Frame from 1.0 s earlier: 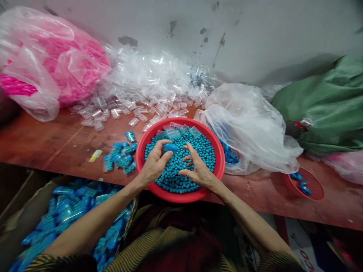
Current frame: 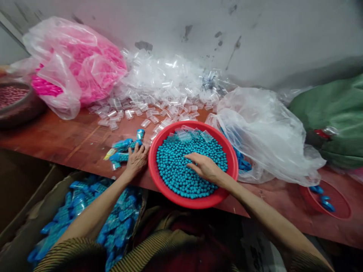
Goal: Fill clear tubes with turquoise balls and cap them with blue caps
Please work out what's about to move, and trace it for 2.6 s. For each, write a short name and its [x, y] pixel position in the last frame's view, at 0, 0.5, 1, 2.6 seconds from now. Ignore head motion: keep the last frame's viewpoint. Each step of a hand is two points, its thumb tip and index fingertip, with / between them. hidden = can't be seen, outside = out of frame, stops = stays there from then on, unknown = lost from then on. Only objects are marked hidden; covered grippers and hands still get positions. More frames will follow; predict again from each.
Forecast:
clear plastic tube: hidden [186, 136] [187, 153] [199, 135]
left hand: [148, 156]/[152, 148] [157, 145]/[159, 139] [189, 155]/[186, 156] [210, 141]/[206, 141]
right hand: [187, 165]/[182, 158] [189, 147]/[189, 135] [189, 160]/[190, 164] [242, 140]/[239, 142]

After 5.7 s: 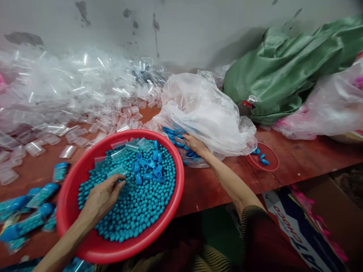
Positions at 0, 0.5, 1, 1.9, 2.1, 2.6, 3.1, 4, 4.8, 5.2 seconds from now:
clear plastic tube: [120, 175] [120, 176] [119, 177] [124, 171] [120, 178] [139, 186] [126, 193] [117, 208] [90, 218] [96, 214]
left hand: [124, 182]/[125, 180] [125, 182]/[125, 180] [126, 182]/[127, 180] [126, 175]/[124, 168] [121, 181]/[117, 181] [148, 189]/[142, 193] [132, 194]/[134, 190] [119, 203]/[127, 194] [94, 213]/[107, 198] [103, 214]/[110, 200]

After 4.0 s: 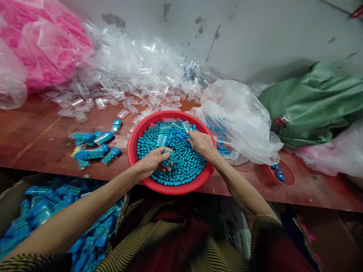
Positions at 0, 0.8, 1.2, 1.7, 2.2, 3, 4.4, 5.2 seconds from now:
clear plastic tube: [167, 159] [155, 156] [156, 156] [166, 157] [169, 159] [170, 158] hidden hidden
blue cap: hidden hidden [172, 143] [172, 152] [172, 152] [172, 153] hidden hidden
left hand: [174, 154]/[172, 154] [163, 152]/[163, 149] [164, 156]/[164, 152] [170, 157]/[170, 148] [173, 158]/[173, 147] [175, 156]/[174, 148] [132, 139]/[131, 135] [166, 143]/[165, 140]
right hand: [185, 141]/[186, 139] [184, 149]/[176, 147] [174, 147]/[173, 147] [175, 153]/[172, 151] [177, 156]/[169, 149] [181, 149]/[177, 139] [178, 148]/[175, 147] [177, 138]/[179, 137]

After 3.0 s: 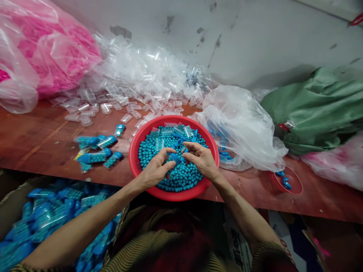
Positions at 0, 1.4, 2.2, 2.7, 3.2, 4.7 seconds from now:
clear plastic tube: [172, 162] hidden hidden hidden hidden [125, 164]
clear plastic tube: hidden hidden [171, 141] [176, 151] [174, 151] [178, 157]
blue cap: hidden hidden hidden hidden [189, 144] [184, 149]
left hand: [177, 161]/[176, 153] [135, 143]/[134, 139] [168, 147]/[167, 145] [180, 154]/[180, 155] [181, 152]/[178, 151] [188, 155]/[185, 147]
right hand: [183, 154]/[179, 143] [180, 152]/[177, 151] [179, 142]/[181, 141] [188, 147]/[189, 146] [190, 147]/[187, 139] [188, 149]/[187, 152]

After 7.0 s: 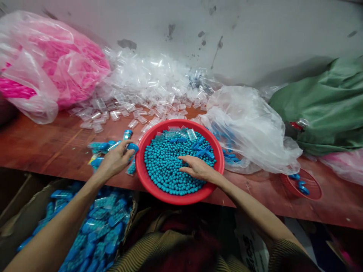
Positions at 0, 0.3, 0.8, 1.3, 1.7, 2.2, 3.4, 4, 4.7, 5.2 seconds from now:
clear plastic tube: hidden hidden [161, 143] [169, 160] [177, 163] [174, 161] [175, 163] stops
blue cap: hidden hidden hidden hidden hidden [195, 143] [179, 156] stops
left hand: [135, 150]/[135, 144] [135, 137]/[135, 132] [138, 170]/[145, 161] [159, 168]/[165, 159] [178, 163]/[178, 163] [182, 162]/[177, 159] [183, 161]/[181, 153] [185, 163]/[184, 157] [184, 160]/[182, 148] [189, 159]/[184, 155]
right hand: [181, 170]/[178, 159] [171, 154]/[169, 149] [161, 150]/[159, 148] [170, 159]/[169, 160] [179, 168]/[179, 173] [197, 143]/[195, 144] [185, 158]/[180, 156] [185, 163]/[182, 166] [177, 168]/[177, 146] [174, 175]/[177, 151]

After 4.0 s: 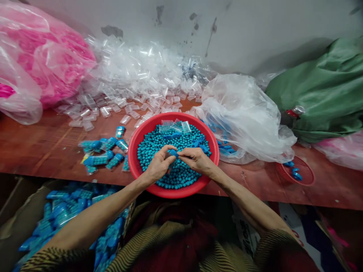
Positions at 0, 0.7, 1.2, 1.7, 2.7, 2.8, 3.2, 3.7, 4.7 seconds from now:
clear plastic tube: [170, 159] [170, 156] [171, 158] [118, 147] [118, 156] stops
blue cap: [172, 153] [172, 149] [171, 151] [124, 144] [122, 155] stops
clear plastic tube: hidden hidden hidden [164, 129] [164, 135] [163, 140] [161, 151] [169, 153] [181, 151]
blue cap: hidden hidden hidden hidden hidden hidden hidden [186, 145] [198, 140]
left hand: [178, 157]/[177, 152] [176, 154]/[174, 142] [181, 153]/[176, 150] [130, 148]/[128, 142] [166, 139]/[164, 137] [163, 144]/[161, 142] [155, 153]/[158, 151] [169, 159]/[169, 154] [186, 153]/[182, 154]
right hand: [178, 158]/[175, 160] [170, 163]/[169, 141] [167, 170]/[169, 145] [173, 151]/[172, 146] [192, 156]/[182, 158] [192, 154]/[183, 152] [176, 154]/[181, 148] [186, 148]/[183, 143] [199, 141]/[195, 136]

